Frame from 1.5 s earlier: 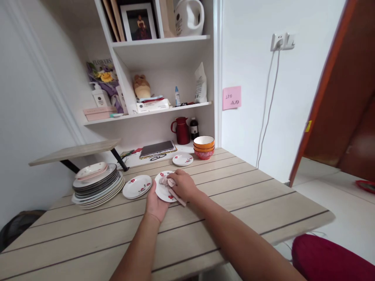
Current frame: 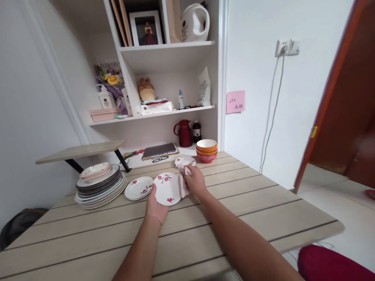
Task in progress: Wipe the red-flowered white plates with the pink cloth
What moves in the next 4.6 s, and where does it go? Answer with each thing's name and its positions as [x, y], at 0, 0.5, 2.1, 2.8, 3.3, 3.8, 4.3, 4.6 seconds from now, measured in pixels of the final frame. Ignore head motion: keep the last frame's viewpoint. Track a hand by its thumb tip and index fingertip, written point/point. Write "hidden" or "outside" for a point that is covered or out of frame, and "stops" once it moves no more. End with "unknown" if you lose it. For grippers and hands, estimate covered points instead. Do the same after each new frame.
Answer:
white plate with red flowers: [167, 189] [167, 191] [172, 185] [175, 184] [172, 183] [172, 183] [173, 185] [172, 187]
pink cloth: [185, 181] [170, 191] [166, 184] [176, 197] [172, 196] stops
left hand: [157, 184]/[163, 178] [165, 184]/[168, 178] [183, 190]/[183, 177] [172, 185]/[165, 179] [167, 184]/[167, 183] [164, 183]/[163, 181] [170, 186]/[165, 183] [165, 183]/[164, 183]
right hand: [186, 174]/[183, 169] [166, 186]/[166, 170] [174, 181]/[173, 180] [176, 176]/[175, 173] [174, 176]/[175, 174] [172, 183]/[171, 176] [174, 181]/[173, 178] [172, 178]/[174, 179]

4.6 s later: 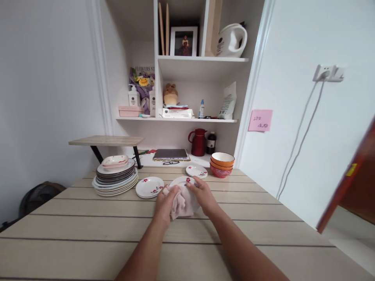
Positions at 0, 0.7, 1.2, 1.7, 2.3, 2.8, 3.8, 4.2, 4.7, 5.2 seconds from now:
white plate with red flowers: [185, 192] [185, 186] [186, 184] [186, 192] [186, 185] [184, 186] [184, 189] [185, 189] [185, 191] [185, 197]
pink cloth: [181, 203] [183, 202] [180, 197] [180, 201] [183, 203] [179, 195] [182, 201] stops
right hand: [186, 183]/[188, 185] [192, 180]/[193, 176] [190, 182]/[190, 169] [187, 183]/[190, 187] [193, 178]/[194, 174] [187, 185]/[185, 177] [190, 181]/[190, 178] [191, 181]/[191, 177] [187, 189]/[183, 183] [183, 189]/[184, 188]

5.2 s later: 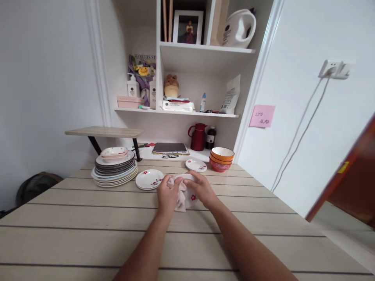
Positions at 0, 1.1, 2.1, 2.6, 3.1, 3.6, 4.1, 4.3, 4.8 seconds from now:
white plate with red flowers: [185, 190] [178, 186] [188, 175] [183, 179] [186, 185] [188, 177] [186, 180] [186, 180] [186, 177]
pink cloth: [180, 196] [177, 200] [185, 186] [183, 192] [181, 198] [185, 197] stops
left hand: [180, 177]/[176, 183] [169, 179]/[165, 179] [180, 166]/[177, 168] unknown
right hand: [184, 181]/[185, 181] [182, 178]/[181, 173] [193, 171]/[194, 167] [187, 176]/[188, 172] [187, 177]/[186, 175] [193, 171]/[195, 166] [188, 177]/[187, 172] [189, 177]/[187, 173] [189, 173]/[190, 169]

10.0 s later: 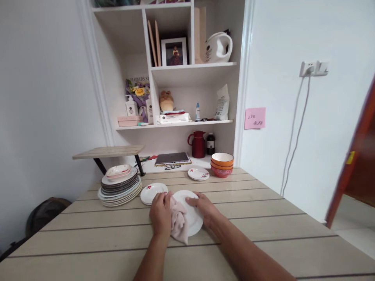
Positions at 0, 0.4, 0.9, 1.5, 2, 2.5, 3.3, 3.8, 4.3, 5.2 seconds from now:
white plate with red flowers: [186, 212] [192, 198] [191, 201] [193, 192] [199, 190] [195, 198] [203, 190] [201, 193] [193, 203] [193, 205]
pink cloth: [178, 219] [182, 196] [179, 203] [177, 193] [184, 193] [174, 191] [165, 193] [172, 200] [176, 203] [182, 215]
left hand: [169, 193]/[169, 201] [187, 201]/[178, 185] [183, 195]/[178, 189] [191, 196]/[189, 196] [195, 199]/[179, 187] [174, 199]/[168, 185] [167, 197]/[163, 194] [161, 191]/[166, 190] [168, 195]/[157, 187] [183, 195]/[182, 193]
right hand: [186, 198]/[186, 195] [194, 187]/[195, 185] [189, 193]/[188, 193] [198, 183]/[199, 179] [205, 182]/[206, 181] [199, 187]/[200, 186] [207, 183]/[209, 181] [205, 184]/[206, 182] [194, 192]/[195, 189] [192, 192]/[193, 191]

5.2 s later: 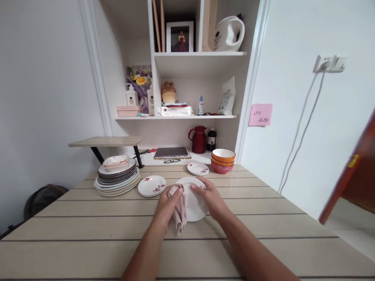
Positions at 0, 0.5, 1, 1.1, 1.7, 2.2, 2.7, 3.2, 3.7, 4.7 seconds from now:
white plate with red flowers: [192, 199] [188, 195] [180, 182] [183, 184] [188, 189] [187, 183] [188, 190] [189, 188] [187, 182] [191, 191]
pink cloth: [179, 208] [177, 204] [174, 201] [175, 200] [177, 201] [181, 207] [182, 196] [179, 201] stops
right hand: [191, 186]/[192, 185] [192, 184]/[195, 182] [187, 189]/[187, 180] [189, 188]/[190, 175] [189, 188]/[190, 186] [191, 183]/[190, 179] [198, 191]/[187, 183] [192, 190]/[190, 191] [192, 184]/[191, 180] [190, 189]/[190, 190]

